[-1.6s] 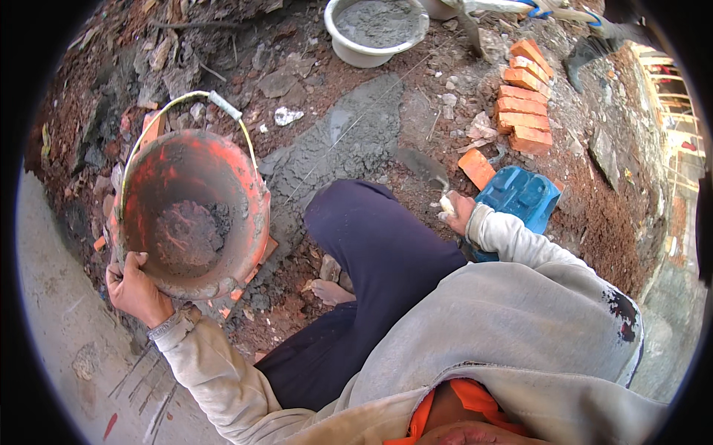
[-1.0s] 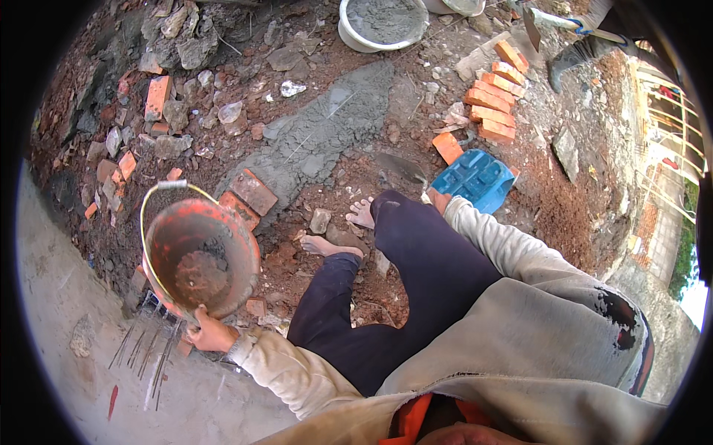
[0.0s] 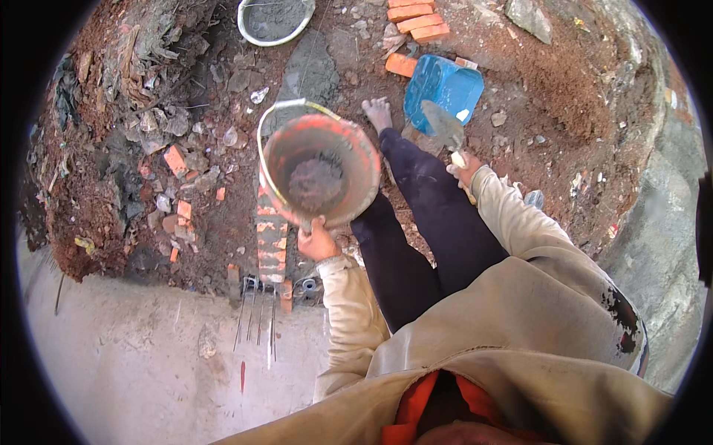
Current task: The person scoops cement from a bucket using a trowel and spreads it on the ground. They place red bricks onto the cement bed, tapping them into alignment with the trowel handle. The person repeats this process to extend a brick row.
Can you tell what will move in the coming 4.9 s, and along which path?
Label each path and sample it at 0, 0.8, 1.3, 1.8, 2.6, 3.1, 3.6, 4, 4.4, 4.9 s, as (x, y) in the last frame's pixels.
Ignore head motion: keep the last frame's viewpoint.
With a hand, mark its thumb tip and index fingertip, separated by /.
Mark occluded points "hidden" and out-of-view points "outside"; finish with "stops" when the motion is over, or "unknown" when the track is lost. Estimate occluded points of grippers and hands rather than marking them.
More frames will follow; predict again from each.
orange cement-stained bucket: (321, 172) (523, 82) hidden hidden hidden hidden outside stops
wooden-handled trowel: (448, 131) (608, 108) (589, 68) (489, 76) (636, 137) (387, 100) (318, 197) (326, 211) (314, 198) (305, 206)
blue plastic stool: (443, 95) (443, 95) (443, 95) (445, 95) (576, 26) stops
pale orange brick: hidden hidden hidden hidden hidden outside outside (427, 11) (445, 27) (445, 27)
red brick: hidden hidden hidden hidden hidden hidden (410, 12) (410, 12) (397, 6) (428, 50)
left hand: (320, 220)/(314, 215) (455, 80)/(449, 79) (335, 145)/(334, 147) (320, 181)/(319, 181) (337, 139)/(333, 140) (397, 130)/(394, 131) (341, 204)/(341, 211) (348, 211)/(351, 216) (336, 204)/(338, 209) (327, 207)/(328, 214)
right hand: (448, 167)/(454, 163) (595, 97)/(591, 94) (565, 63)/(568, 64) (459, 84)/(466, 89) (616, 118)/(615, 120) (408, 127)/(405, 124) outside (425, 21)/outside (402, 16)/outside (438, 66)/(432, 56)

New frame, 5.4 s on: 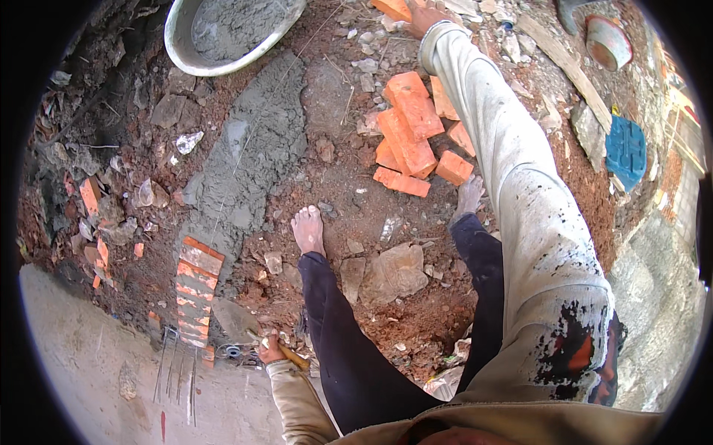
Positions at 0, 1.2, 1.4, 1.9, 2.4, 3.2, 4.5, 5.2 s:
wooden-handled trowel: (243, 326) (260, 340) (266, 343) (256, 327) (266, 203) (243, 225) (253, 213) (225, 204)
red brick: (413, 105) (410, 102) (402, 112) (317, 162) stops
orange brick: (392, 8) (394, 156) stops
red brick: (453, 168) (453, 168) (453, 168) (369, 250) (339, 249) (339, 249) hidden hidden
left hand: (270, 330)/(271, 333) (292, 347)/(292, 347) (296, 348)/(294, 345) (293, 334)/(294, 339) (286, 278)/(284, 260) (246, 257)/(251, 251) (308, 291)/(311, 282) (297, 287)/(299, 276)
right hand: (408, 25)/(415, 2) (404, 82)/(429, 63) (404, 107)/(415, 85) (360, 257)/(361, 238) (292, 256)/(295, 242) (270, 235)/(274, 220) (274, 214)/(285, 199) (243, 209)/(255, 195)

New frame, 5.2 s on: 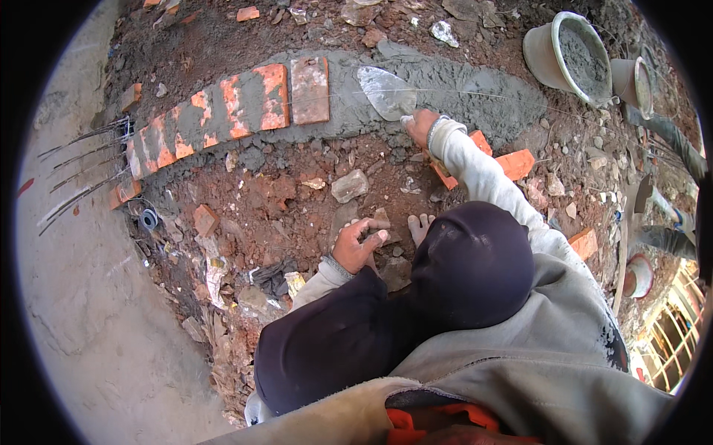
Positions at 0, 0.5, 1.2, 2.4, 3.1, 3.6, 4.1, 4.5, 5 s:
wooden-handled trowel: (390, 96) (369, 92) (424, 97) (361, 104) (380, 179) (328, 161) (297, 185) (285, 198) (287, 193)
red brick: (472, 149) (472, 149) (472, 149) (472, 149) (472, 149) (449, 141) (360, 69) (352, 88) (356, 90)
left hand: (383, 233)/(385, 225) (380, 231)/(384, 224) (379, 230)/(382, 221) (378, 226)/(381, 217) (402, 209)/(403, 201) (350, 198)/(352, 196) (322, 210)/(328, 211) (311, 221)/(318, 220) (312, 218)/(320, 218)
right hand: (403, 119)/(416, 125) (383, 114)/(399, 128) (434, 122)/(442, 131) (378, 121)/(386, 132) (441, 202)/(436, 195) (455, 168)/(457, 120) (345, 59)/(370, 26) (337, 76)/(367, 48) (337, 78)/(364, 52)

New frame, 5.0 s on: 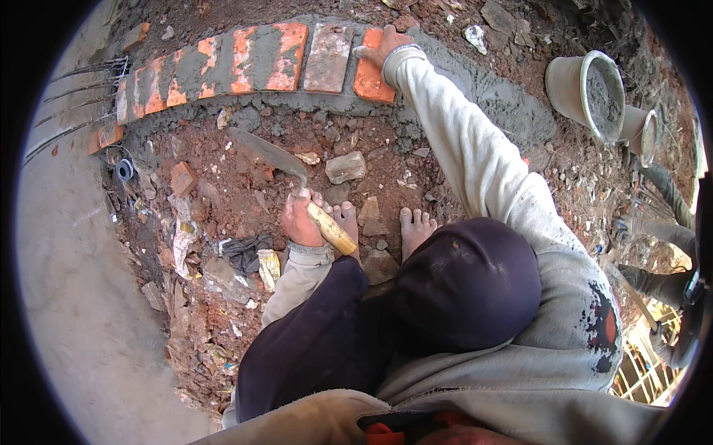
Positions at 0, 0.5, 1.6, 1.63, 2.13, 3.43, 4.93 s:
wooden-handled trowel: (278, 159) (297, 119) (429, 38) (428, 34) (506, 34) (460, 47) (519, 133)
left hand: (302, 192)/(310, 192) (321, 159)/(330, 159) (389, 95)/(354, 81) (389, 93)/(355, 79) (391, 101)/(356, 87) (390, 93)/(360, 81) (429, 194)/(422, 178)
right hand: (356, 51)/(389, 32) (359, 82)/(383, 45) (429, 108)/(442, 88) (429, 105)/(442, 85) (409, 51)/(417, 32) (398, 55)/(404, 38) (494, 175)/(491, 170)

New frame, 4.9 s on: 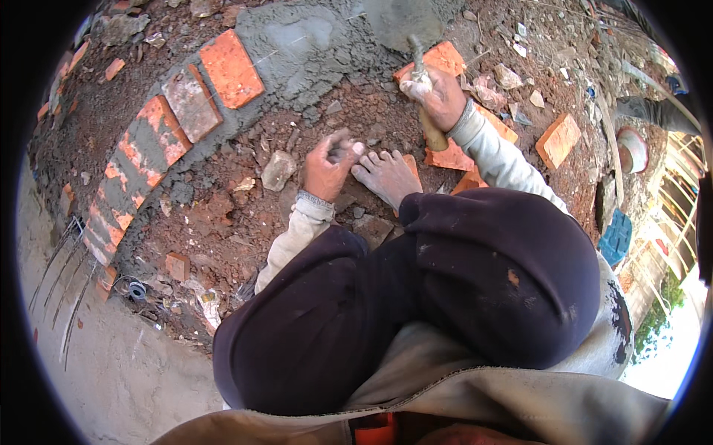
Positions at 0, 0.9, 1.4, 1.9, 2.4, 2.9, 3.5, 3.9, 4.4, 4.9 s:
wooden-handled trowel: (407, 28) (121, 177) (130, 201) (136, 208) (139, 194) (128, 144) outside outside outside outside
yellowish orange brick: hidden hidden outside (272, 34) (279, 45) (262, 43) (267, 41) (268, 41) (260, 42) (255, 42)
left hand: (360, 149)/(348, 135) (206, 201)/(198, 194) (206, 213)/(201, 211) (218, 215)/(212, 215) (225, 208)/(218, 207) (220, 173)/(214, 169) (288, 79)/(285, 66) (292, 80)/(289, 62) (289, 77)/(285, 60) (291, 83)/(288, 64)
right hand: (409, 88)/(406, 85) (275, 117)/(265, 109) outside (257, 45)/outside (264, 55)/(274, 12) (288, 68)/(284, 19) outside (266, 6)/outside (274, 3)/outside (282, 12)/outside

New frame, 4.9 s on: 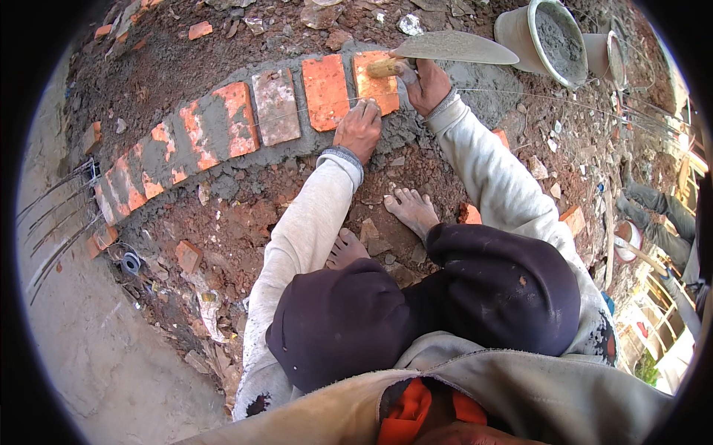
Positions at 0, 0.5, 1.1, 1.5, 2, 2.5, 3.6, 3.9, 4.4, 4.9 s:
wooden-handled trowel: (443, 49) (477, 57) (414, 48) (389, 54) (379, 121) (292, 150) (290, 148) (290, 149) (291, 151) (283, 151)
yellowish orange brick: (375, 83) (393, 74) stops
red brick: (500, 138) (500, 138) (500, 138) (500, 138) (490, 147) (485, 151) (414, 88) (414, 83) (416, 83) (424, 81)
left hand: (373, 127)/(376, 109) (357, 130)/(357, 120) (342, 132)/(344, 124) (341, 131)/(344, 123) (400, 197)/(395, 187) (330, 211)/(324, 206) (338, 201)/(332, 198) (340, 202)/(331, 200) (341, 204)/(334, 201) (341, 200)/(330, 197)
right hand: (402, 65)/(404, 52) (415, 63)/(416, 51) (360, 72)/(358, 55) (343, 84)/(347, 63) (464, 141)/(456, 147) (486, 131)/(505, 133) (399, 84)/(430, 49) (401, 78)/(428, 45) (407, 86)/(424, 54) (440, 129)/(441, 106)

